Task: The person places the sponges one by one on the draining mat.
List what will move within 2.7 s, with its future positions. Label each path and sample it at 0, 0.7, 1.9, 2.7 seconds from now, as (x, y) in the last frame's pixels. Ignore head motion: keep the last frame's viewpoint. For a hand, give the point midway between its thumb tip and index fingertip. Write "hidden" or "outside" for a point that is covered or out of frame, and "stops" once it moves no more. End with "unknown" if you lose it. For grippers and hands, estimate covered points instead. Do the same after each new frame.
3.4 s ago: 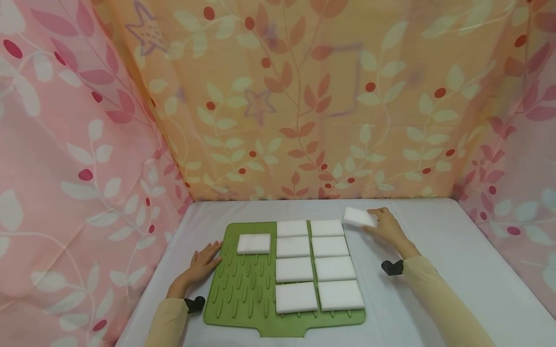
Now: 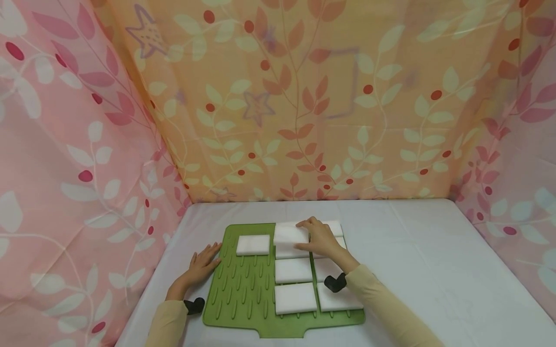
white rectangular sponge: (291, 235) (278, 242) (251, 266) (247, 271)
right hand: (294, 238) (279, 245) (254, 267) (251, 273)

